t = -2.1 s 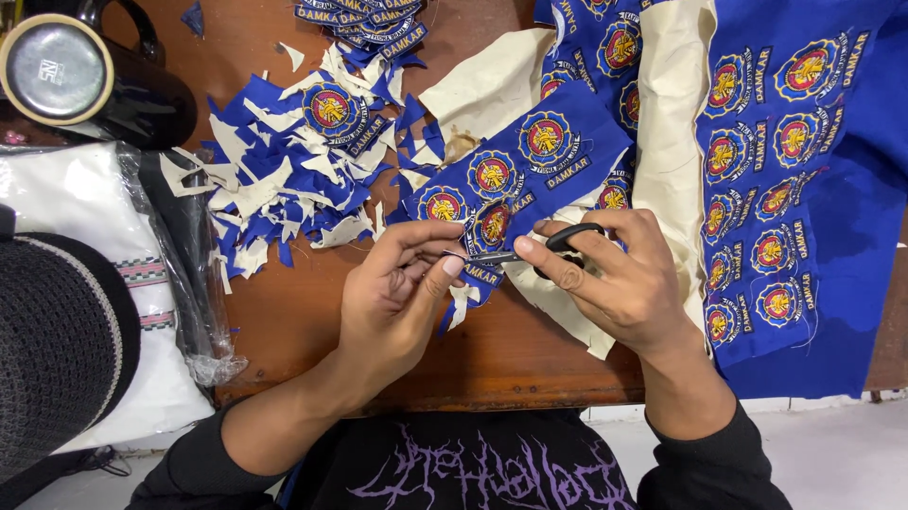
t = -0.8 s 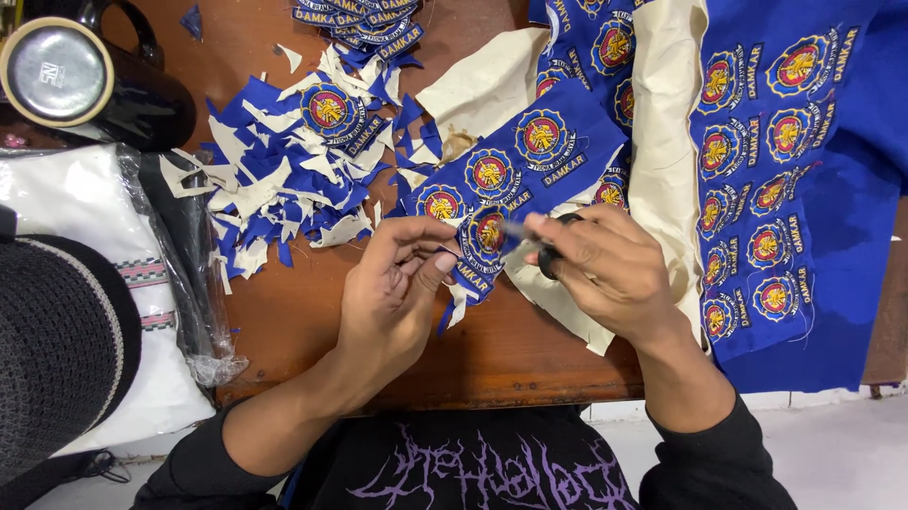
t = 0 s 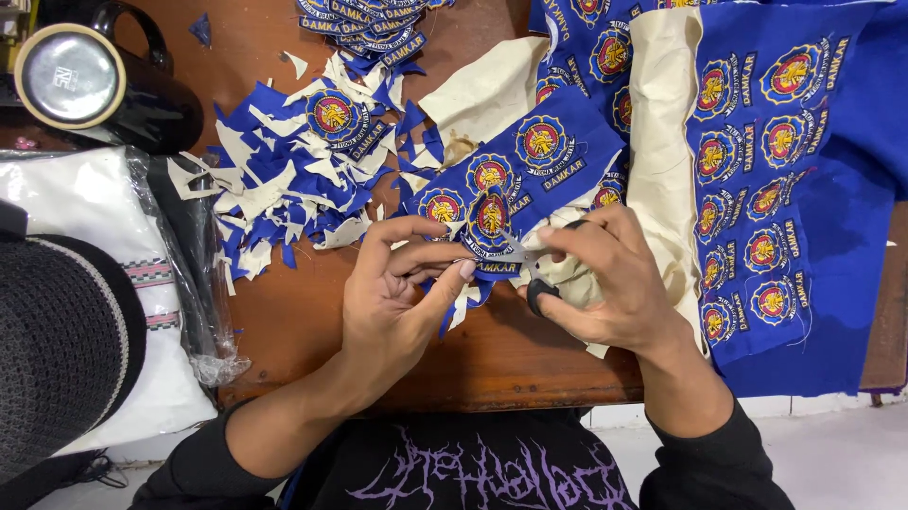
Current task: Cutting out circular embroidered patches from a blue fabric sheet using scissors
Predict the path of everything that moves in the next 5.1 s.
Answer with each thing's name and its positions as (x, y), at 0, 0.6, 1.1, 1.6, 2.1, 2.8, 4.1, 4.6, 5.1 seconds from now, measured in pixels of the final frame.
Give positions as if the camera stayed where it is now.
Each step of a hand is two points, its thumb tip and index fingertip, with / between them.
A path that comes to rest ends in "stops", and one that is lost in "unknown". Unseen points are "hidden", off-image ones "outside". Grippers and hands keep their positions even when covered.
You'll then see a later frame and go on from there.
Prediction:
black-handled scissors: (536, 266) (523, 265) (524, 263) (524, 262) (523, 262) (522, 255) (526, 251) (530, 249) (525, 264)
cut-out embroidered DAMKAR patch: (491, 231) (477, 220) (478, 218) (474, 220) (476, 219) (474, 221) (486, 230) (483, 237) (481, 271)
left hand: (465, 267)/(443, 230) (459, 266)/(433, 236) (459, 264)/(433, 236) (458, 264)/(432, 233) (460, 262)/(433, 234) (456, 259)/(433, 232) (451, 257)/(439, 234) (454, 257)/(455, 232) (442, 266)/(458, 234)
right hand: (530, 290)/(541, 230) (531, 289)/(521, 256) (531, 284)/(521, 253) (531, 282)/(521, 252) (532, 283)/(521, 252) (541, 258)/(520, 250) (558, 250)/(518, 246) (555, 252)/(528, 244) (546, 281)/(526, 262)

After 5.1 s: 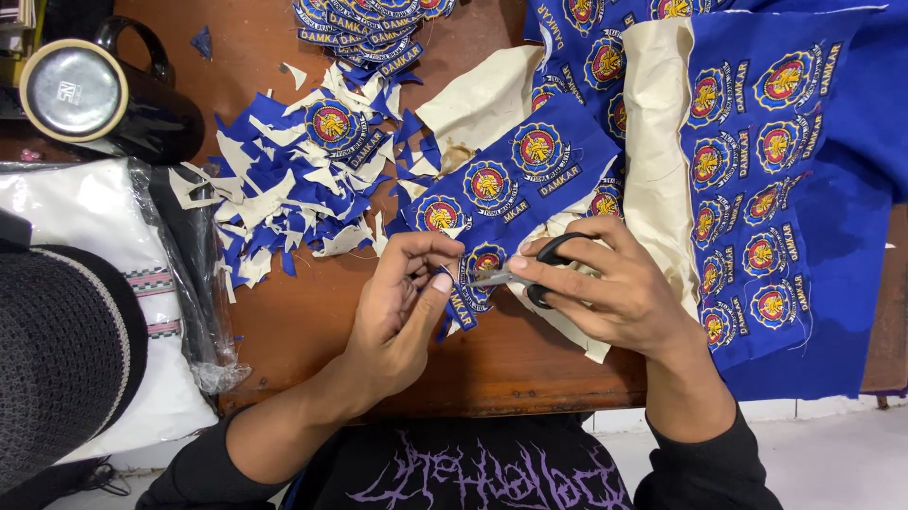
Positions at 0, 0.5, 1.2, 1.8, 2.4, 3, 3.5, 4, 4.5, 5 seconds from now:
black-handled scissors: (521, 272) (521, 276) (520, 278) (519, 281) (521, 279) (540, 282) (520, 273) (541, 270) (515, 301) (499, 313)
cut-out embroidered DAMKAR patch: (477, 279) (478, 301) (480, 302) (480, 303) (483, 305) (483, 314) (481, 292) (448, 279) (459, 298) (459, 308)
left hand: (438, 275)/(455, 242) (451, 288)/(461, 257) (452, 285)/(460, 249) (454, 286)/(461, 250) (453, 284)/(459, 246) (469, 302)/(480, 255) (490, 301)/(473, 255) (432, 261)/(429, 259) (448, 270)/(458, 258) (465, 279)/(465, 278)
right hand: (542, 289)/(522, 269) (536, 280)/(510, 276) (535, 283)/(512, 276) (533, 283)/(505, 280) (541, 278)/(513, 280) (534, 290)/(532, 251) (507, 296)/(516, 245) (536, 302)/(512, 256) (514, 345)/(492, 285) (490, 350)/(476, 300)

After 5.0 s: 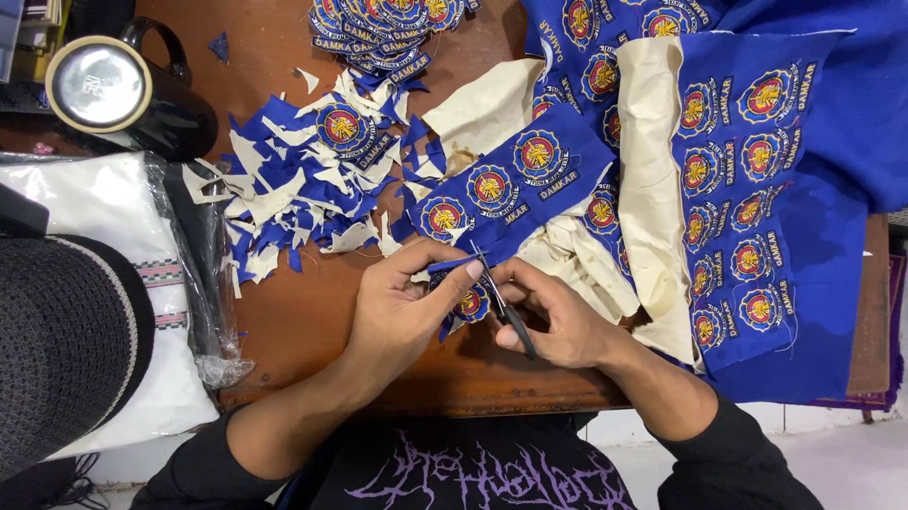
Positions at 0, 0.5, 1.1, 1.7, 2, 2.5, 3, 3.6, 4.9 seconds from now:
black-handled scissors: (502, 303) (503, 301) (504, 301) (502, 299) (499, 301) (500, 285) (541, 272) (542, 262) (514, 289)
cut-out embroidered DAMKAR patch: (465, 295) (472, 300) (472, 301) (471, 301) (469, 302) (461, 298) (473, 312) (463, 295) (424, 258)
left hand: (472, 266)/(472, 266) (467, 261)/(470, 264) (468, 260)/(470, 263) (467, 258)/(468, 260) (465, 259)/(469, 261) (462, 258)/(463, 260) (495, 303)/(484, 269) (498, 298)/(490, 290) (463, 253)/(450, 241)
right hand: (494, 337)/(480, 291) (496, 327)/(479, 287) (502, 323)/(481, 291) (498, 323)/(482, 294) (497, 325)/(484, 297) (496, 319)/(493, 288) (504, 294)/(518, 245) (507, 292)/(518, 243) (500, 320)/(507, 264)

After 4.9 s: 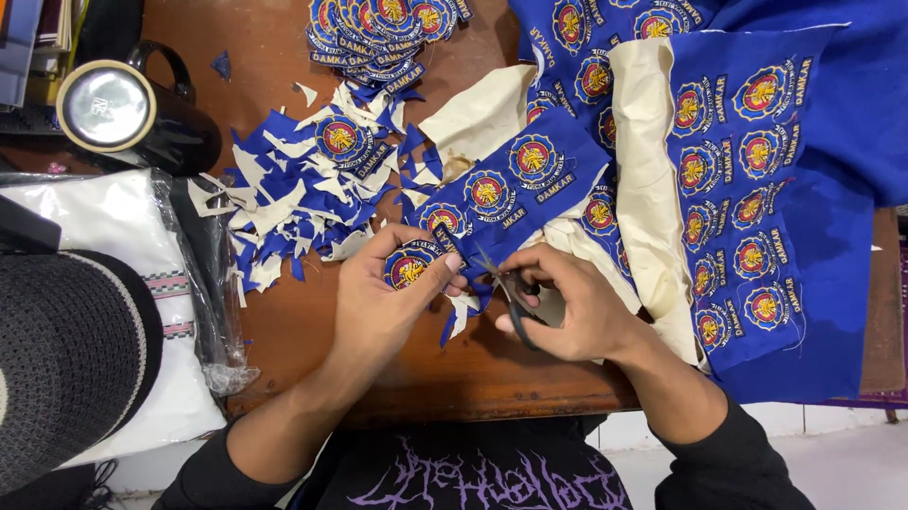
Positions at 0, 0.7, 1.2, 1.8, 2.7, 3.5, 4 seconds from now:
right hand: (495, 325)/(501, 269) (498, 331)/(496, 296) (516, 323)/(498, 310) (512, 324)/(497, 308) (513, 327)/(498, 311) (507, 332)/(499, 310) (506, 331)/(499, 309)

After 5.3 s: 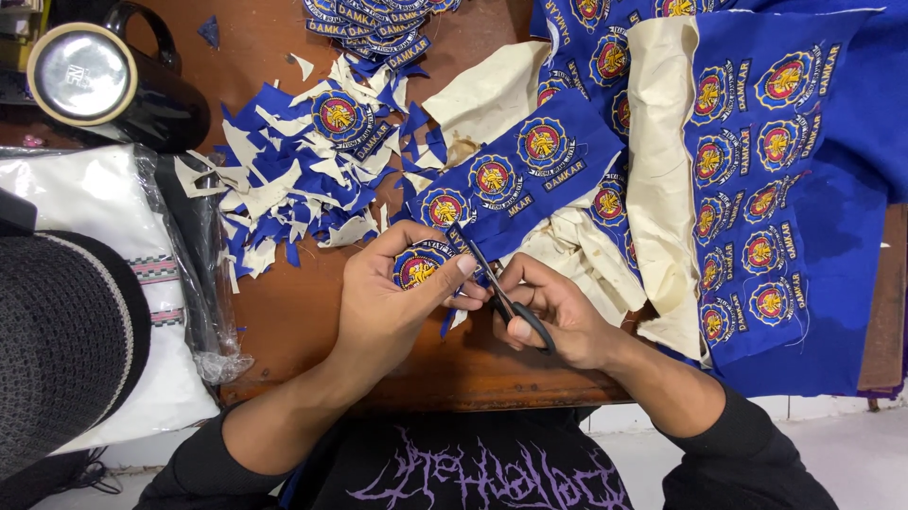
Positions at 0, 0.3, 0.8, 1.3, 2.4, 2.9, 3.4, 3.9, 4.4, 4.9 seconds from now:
cut-out embroidered DAMKAR patch: (426, 266) (425, 266) (426, 269) (429, 277) (427, 274) (433, 280) stops
left hand: (471, 259)/(460, 252) (469, 260)/(458, 251) (465, 256)/(459, 252) (469, 257)/(466, 264) (470, 255)/(466, 259) (474, 262)/(473, 266) (474, 260)/(473, 264) (477, 261)/(477, 267) (475, 262)/(476, 266) (467, 265)/(465, 266)

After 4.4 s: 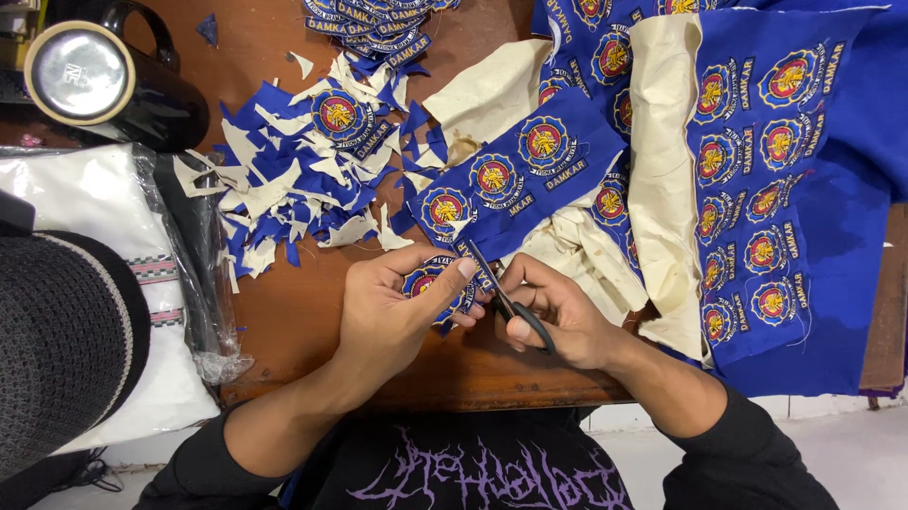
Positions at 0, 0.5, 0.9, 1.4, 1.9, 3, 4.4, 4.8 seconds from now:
cut-out embroidered DAMKAR patch: (436, 283) (434, 284) (432, 287) (444, 296) (445, 295) (451, 302) (452, 305) (450, 294)
left hand: (476, 263)/(477, 266) (468, 265)/(465, 266) (460, 258)/(464, 272) (464, 262)/(473, 277) (463, 261)/(474, 276) (472, 269)/(478, 289) (470, 275)/(479, 296) (460, 259)/(465, 278)

